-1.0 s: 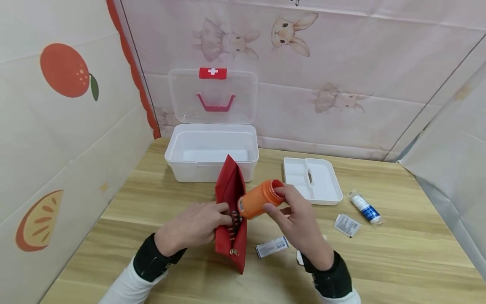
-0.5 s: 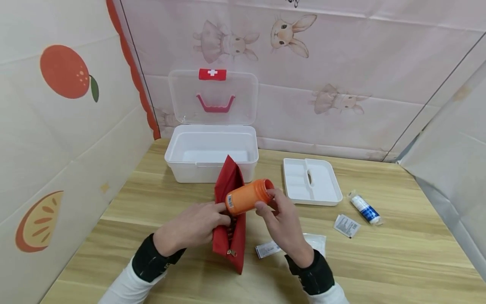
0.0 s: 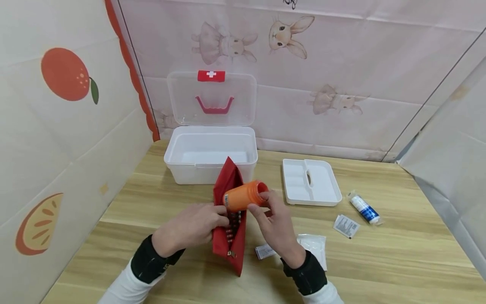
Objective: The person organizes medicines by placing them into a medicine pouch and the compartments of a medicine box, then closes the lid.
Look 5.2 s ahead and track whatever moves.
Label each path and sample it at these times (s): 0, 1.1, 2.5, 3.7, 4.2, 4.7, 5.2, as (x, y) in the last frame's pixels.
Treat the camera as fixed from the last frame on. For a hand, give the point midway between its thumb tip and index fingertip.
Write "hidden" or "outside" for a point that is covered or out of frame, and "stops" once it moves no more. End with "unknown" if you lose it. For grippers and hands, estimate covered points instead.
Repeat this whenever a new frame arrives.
red zippered medicine pouch: (229, 218) (231, 219) (233, 213) (236, 206) (235, 208) stops
left hand: (223, 231) (224, 232) (222, 223) (218, 237) (214, 237) (210, 238) (208, 239)
right hand: (248, 202) (236, 202) (224, 248) (219, 237) (228, 229) (231, 223) (238, 215)

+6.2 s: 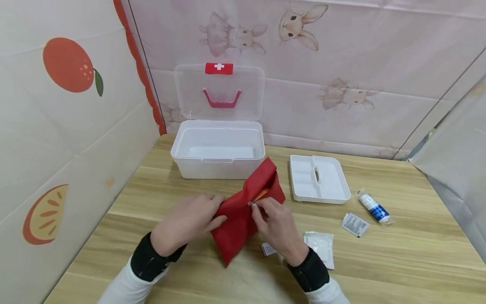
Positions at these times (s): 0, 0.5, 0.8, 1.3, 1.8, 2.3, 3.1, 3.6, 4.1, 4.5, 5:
red zippered medicine pouch: (245, 211) (245, 211) (245, 211) (245, 211) (246, 212) (247, 212) (252, 211) (252, 210) (255, 210) (257, 210) (261, 212)
right hand: (248, 208) (251, 205) (254, 203) (260, 199) (264, 197) (272, 191) (281, 187) (286, 184) (293, 182) (299, 180) (304, 178)

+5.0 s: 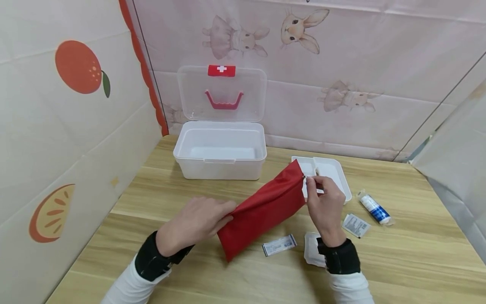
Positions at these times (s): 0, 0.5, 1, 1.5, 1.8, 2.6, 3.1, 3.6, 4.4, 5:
red zippered medicine pouch: (263, 212) (265, 202) (277, 182) (266, 190) (258, 198) (272, 224) (270, 224) (252, 186) (213, 120) (221, 131)
left hand: (231, 219) (235, 213) (248, 220) (261, 240) (265, 248) (240, 208) (243, 209) (212, 175) (184, 117) (198, 124)
right hand: (306, 178) (298, 173) (284, 176) (266, 193) (266, 208) (279, 212) (276, 212) (293, 186) (280, 205) (278, 208)

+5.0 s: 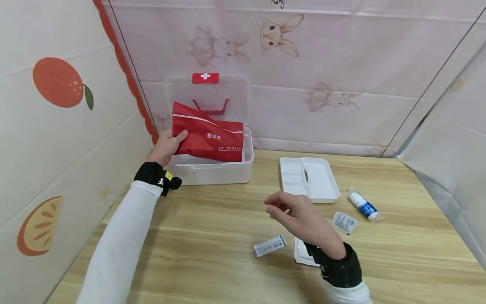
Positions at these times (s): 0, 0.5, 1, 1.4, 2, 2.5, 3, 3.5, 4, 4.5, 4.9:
red zippered medicine pouch: (207, 136) (210, 142) (213, 150) stops
wrapped adhesive bandage strip: (269, 246) (269, 246) (269, 246) (269, 246) (269, 246) (269, 246) (269, 246) (269, 246) (269, 246) (268, 245) (264, 265)
left hand: (184, 131) (186, 136) (180, 144) (184, 149) (188, 159) (192, 147) (203, 149) (239, 195) (247, 216) (259, 257) (253, 254)
right hand: (262, 208) (262, 207) (261, 208) (260, 209) (260, 208) (262, 207) (283, 194) (306, 181) (306, 181) (305, 182) (299, 180)

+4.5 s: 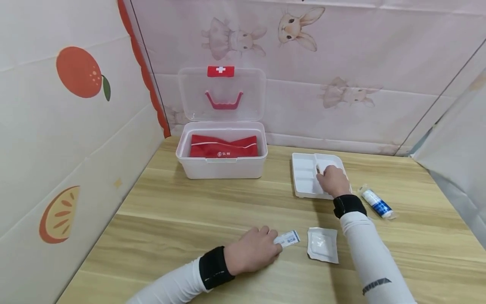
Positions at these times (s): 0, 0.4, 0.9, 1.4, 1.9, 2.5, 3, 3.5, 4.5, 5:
white compartment tray: (320, 175) (316, 174) (293, 190) (281, 211) (274, 216) (277, 220) stops
wrapped adhesive bandage strip: (283, 241) (278, 259) (265, 270) (268, 273) (262, 257) (261, 225) (263, 208) (263, 217) stops
left hand: (273, 252) (267, 249) (257, 256) (256, 261) (250, 248) (250, 225) (253, 208) (254, 212) (254, 222) (252, 217)
right hand: (318, 179) (312, 177) (289, 192) (277, 215) (269, 222) (276, 222) (269, 213) (266, 215) (267, 213) (268, 218)

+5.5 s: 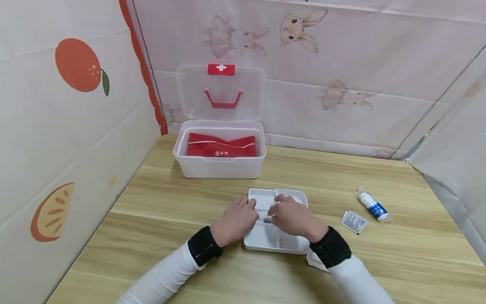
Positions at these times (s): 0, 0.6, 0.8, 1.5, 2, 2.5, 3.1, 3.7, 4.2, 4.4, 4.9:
small printed wipe sachet: (355, 222) (355, 222) (355, 222) (351, 219) (346, 206) (340, 193) (291, 199) (277, 193) (268, 203) stops
left hand: (250, 217) (257, 218) (258, 216) (257, 215) (258, 211) (260, 206) (271, 198) (266, 195) (256, 200) (255, 202) (256, 206)
right hand: (270, 217) (343, 213) (351, 219) (345, 225) (347, 215) (336, 193) (288, 198) (272, 198) (268, 213) stops

